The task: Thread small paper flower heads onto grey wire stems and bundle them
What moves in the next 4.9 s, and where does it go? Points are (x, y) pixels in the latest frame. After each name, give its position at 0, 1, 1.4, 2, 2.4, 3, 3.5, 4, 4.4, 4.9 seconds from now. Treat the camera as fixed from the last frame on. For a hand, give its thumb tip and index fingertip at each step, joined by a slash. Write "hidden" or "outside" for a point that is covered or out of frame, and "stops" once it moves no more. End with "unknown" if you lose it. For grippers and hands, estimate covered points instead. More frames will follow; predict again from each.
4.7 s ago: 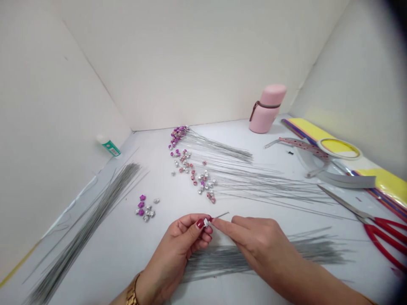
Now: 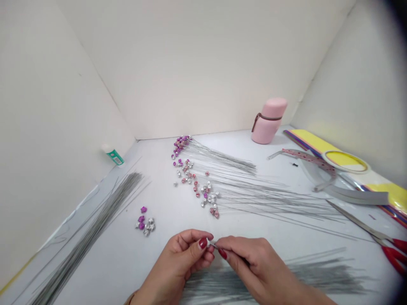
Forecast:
short metal needle: (215, 246) (218, 251) (217, 252) (218, 258) (217, 247) (220, 241) stops
silver paper flower head: (209, 242) (214, 251) (212, 253) (215, 258) (211, 244) (194, 224) (197, 228) (200, 232) (200, 232) (207, 240)
grey wire stem: hidden hidden hidden hidden hidden hidden (221, 249) (213, 235) (213, 235) (218, 243)
left hand: (210, 239)/(214, 238) (213, 254)/(219, 254) (213, 251)/(216, 256) (215, 259)/(220, 260) (208, 240)/(210, 236) (195, 223)/(196, 220) (198, 228)/(199, 225) (197, 227)/(203, 226) (198, 229)/(204, 225) (210, 243)/(211, 239)
right hand: (224, 253)/(215, 266) (238, 266)/(226, 271) (230, 263)/(220, 276) (225, 265)/(218, 282) (226, 247)/(216, 256) (231, 287)/(238, 295) (232, 250)/(229, 254) (246, 244)/(225, 239) (247, 245)/(223, 239) (237, 250)/(226, 252)

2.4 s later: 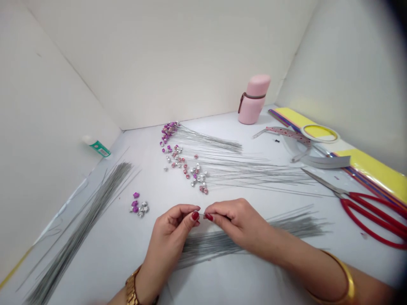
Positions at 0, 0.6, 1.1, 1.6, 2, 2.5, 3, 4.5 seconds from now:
silver paper flower head: (199, 214) (184, 201) (186, 203) (190, 206) (190, 206) (196, 212) (203, 218) hidden
grey wire stem: hidden hidden (209, 218) (201, 206) (201, 207) (206, 213) (208, 219) hidden
left hand: (196, 211)/(199, 208) (184, 199)/(186, 197) (187, 202)/(189, 200) (187, 202)/(192, 201) (187, 204)/(193, 200) (198, 214)/(200, 211) (206, 218)/(207, 217) (194, 208)/(198, 206)
right hand: (212, 214)/(204, 223) (218, 245)/(224, 251) (219, 217)/(216, 221) (230, 209)/(212, 209) (231, 211)/(210, 209) (223, 217)/(214, 220) (218, 220)/(215, 227) (215, 211)/(213, 219)

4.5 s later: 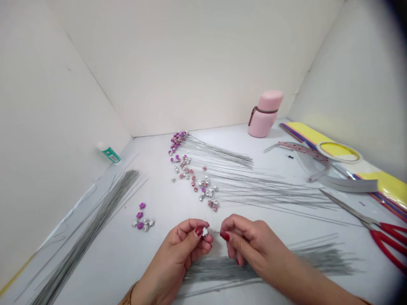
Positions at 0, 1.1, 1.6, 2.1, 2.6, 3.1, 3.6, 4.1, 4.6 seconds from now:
short metal needle: (216, 231) (213, 241) (212, 241) (212, 237) (221, 225) (222, 230) stops
silver paper flower head: (205, 231) (210, 239) (210, 241) (210, 238) (187, 215) (192, 216) (189, 218) (198, 224) (188, 217)
left hand: (202, 228)/(207, 225) (207, 245)/(217, 239) (208, 245)/(217, 241) (209, 237)/(215, 238) (191, 217)/(193, 213) (192, 216)/(194, 212) (187, 216)/(190, 212) (196, 221)/(200, 219) (186, 217)/(190, 212)
right hand: (225, 233)/(223, 243) (234, 251)/(222, 255) (232, 255)/(218, 258) (229, 247)/(224, 255) (229, 229)/(225, 234) (224, 278)/(232, 281) (234, 246)/(230, 256) (226, 255)/(230, 269) (235, 247)/(227, 258)

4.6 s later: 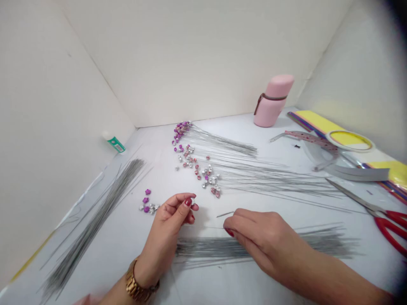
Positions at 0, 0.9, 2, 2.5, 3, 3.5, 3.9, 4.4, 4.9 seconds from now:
silver paper flower head: (193, 201) (204, 211) (216, 221) (211, 218) (212, 221) hidden hidden hidden hidden
purple paper flower head: (148, 192) (148, 192) (148, 192) (148, 192) (148, 192) (148, 192) (165, 197) (192, 205) (203, 211)
grey wire stem: (218, 227) (213, 212) (226, 217) (217, 217) (222, 222) (235, 185) hidden hidden hidden
left hand: (191, 200)/(195, 196) (203, 207)/(208, 205) (207, 238)/(221, 223) (205, 221)/(214, 217) (209, 224)/(218, 229) (194, 208)/(197, 190) (148, 186)/(149, 184) (189, 200)/(190, 200) (205, 213)/(206, 203)
right hand: (237, 228)/(229, 238) (246, 222)/(220, 213) (238, 228)/(226, 228) (234, 219)/(224, 220) (240, 221)/(232, 231) (256, 190)/(244, 184) (230, 211)/(227, 213) (227, 212)/(223, 214) (225, 214)/(219, 220)

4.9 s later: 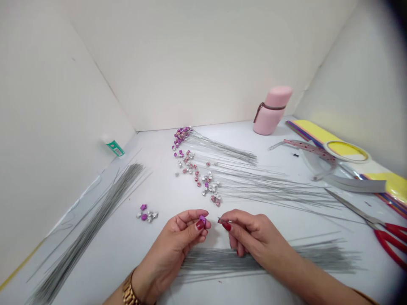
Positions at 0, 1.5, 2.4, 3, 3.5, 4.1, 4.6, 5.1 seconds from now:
short metal needle: (223, 220) (221, 229) (220, 232) (219, 230) (218, 229) (219, 237) (220, 240) (222, 222)
purple paper flower head: (203, 220) (211, 232) (215, 234) (211, 229) (211, 230) (213, 240) (214, 244) (199, 214)
left hand: (205, 223)/(206, 212) (213, 232)/(214, 230) (222, 239)/(218, 238) (215, 232)/(215, 225) (214, 229)/(215, 230) (210, 241)/(220, 241) (211, 246)/(221, 248) (202, 217)/(202, 214)
right hand: (226, 225)/(219, 230) (225, 237)/(223, 242) (224, 236)/(221, 245) (227, 237)/(217, 248) (233, 236)/(223, 243) (226, 243)/(219, 258) (226, 245)/(220, 260) (229, 222)/(220, 220)

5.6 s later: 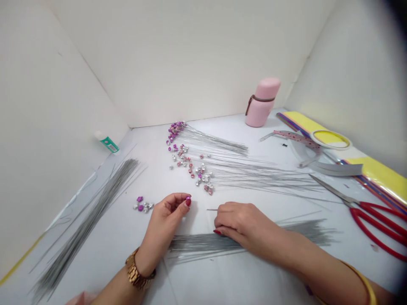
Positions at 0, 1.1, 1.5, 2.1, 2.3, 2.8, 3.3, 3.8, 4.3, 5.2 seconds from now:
purple paper flower head: (188, 199) (199, 209) (204, 217) (206, 218) (204, 194) (201, 175) stops
silver paper flower head: hidden hidden hidden hidden hidden hidden (197, 211) (204, 215) (207, 218) hidden
grey wire stem: hidden (206, 207) (210, 215) (210, 217) (218, 194) hidden hidden hidden hidden hidden
left hand: (191, 200)/(191, 198) (197, 207)/(200, 202) (202, 217)/(206, 215) (204, 217)/(210, 217) (188, 202)/(189, 191) (149, 201)/(150, 204) (195, 209)/(201, 211) (203, 212)/(207, 217) (204, 221)/(209, 218) (198, 228)/(204, 230)
right hand: (218, 225)/(223, 235) (231, 212)/(211, 209) (226, 218)/(215, 218) (221, 218)/(216, 223) (233, 195)/(225, 196) (217, 209)/(219, 216) (221, 211)/(214, 215) (217, 220)/(211, 229) (219, 222)/(216, 231) (212, 225)/(208, 223)

